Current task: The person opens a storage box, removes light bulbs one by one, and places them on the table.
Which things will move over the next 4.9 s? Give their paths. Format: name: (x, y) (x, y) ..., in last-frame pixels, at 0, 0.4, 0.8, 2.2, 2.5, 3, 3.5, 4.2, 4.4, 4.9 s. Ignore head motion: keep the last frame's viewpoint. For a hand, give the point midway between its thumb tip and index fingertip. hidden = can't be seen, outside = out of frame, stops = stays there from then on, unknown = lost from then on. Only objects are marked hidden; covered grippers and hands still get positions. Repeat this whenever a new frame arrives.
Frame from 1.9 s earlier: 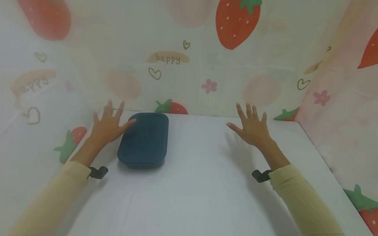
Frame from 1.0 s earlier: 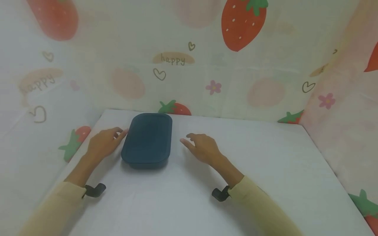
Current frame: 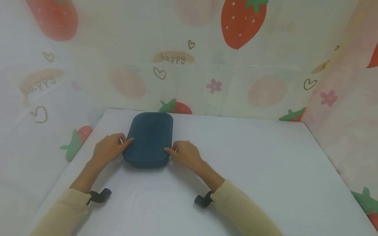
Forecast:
dark blue box lid: (149, 137) (149, 137) (149, 135) (175, 148) (181, 154) (191, 163) (196, 173) (193, 181) (192, 184) (192, 185)
left hand: (131, 141) (129, 141) (129, 138) (151, 152) (156, 157) (166, 167) (171, 178) (169, 186) stops
right hand: (169, 149) (168, 151) (167, 151) (195, 168) (201, 175) (210, 186) (214, 197) (212, 201) stops

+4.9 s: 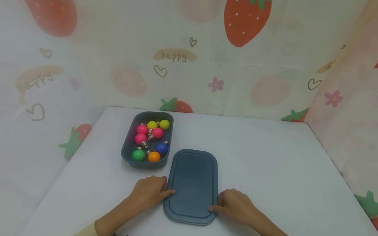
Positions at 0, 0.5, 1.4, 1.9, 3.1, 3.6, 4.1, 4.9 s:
left hand: (168, 188) (166, 184) (141, 138) (138, 128) unknown
right hand: (211, 205) (212, 200) (205, 179) (200, 176) (178, 151) (166, 141) (152, 137) (142, 136)

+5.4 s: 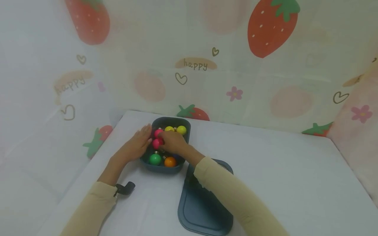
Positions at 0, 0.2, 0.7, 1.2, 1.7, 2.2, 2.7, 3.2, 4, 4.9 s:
pink light bulb: (158, 144) (157, 144) (159, 143) (168, 139) (179, 137) (192, 136) (205, 134) (214, 132) (220, 137) (220, 141)
right hand: (159, 142) (158, 143) (160, 141) (168, 138) (178, 135) (190, 134) (202, 131) (210, 130) (217, 134) (218, 137)

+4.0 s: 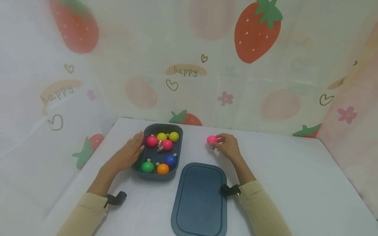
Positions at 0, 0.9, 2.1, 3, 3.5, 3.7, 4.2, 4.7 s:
right hand: (209, 139) (210, 142) (212, 134) (196, 136) (179, 145) (172, 148) (158, 155) (151, 159)

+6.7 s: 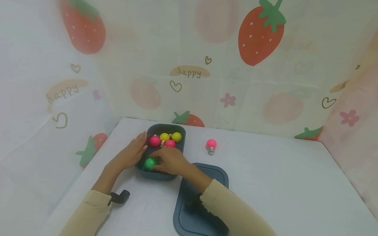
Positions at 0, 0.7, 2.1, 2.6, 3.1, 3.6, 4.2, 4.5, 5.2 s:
green light bulb: (150, 163) (172, 153) (211, 140) (218, 140) (222, 143) (222, 146) (222, 148) stops
right hand: (152, 160) (171, 151) (207, 139) (214, 139) (218, 141) (219, 144) (218, 145) (219, 145) (217, 138)

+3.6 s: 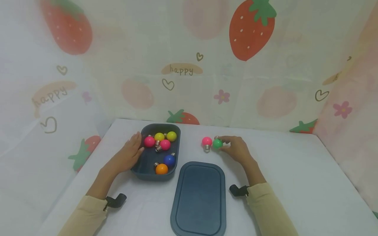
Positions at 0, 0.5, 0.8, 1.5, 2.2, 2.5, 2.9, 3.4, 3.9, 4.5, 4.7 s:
right hand: (215, 142) (213, 143) (214, 143) (212, 136) (188, 132) (178, 132) (167, 134) (156, 133) (148, 134) stops

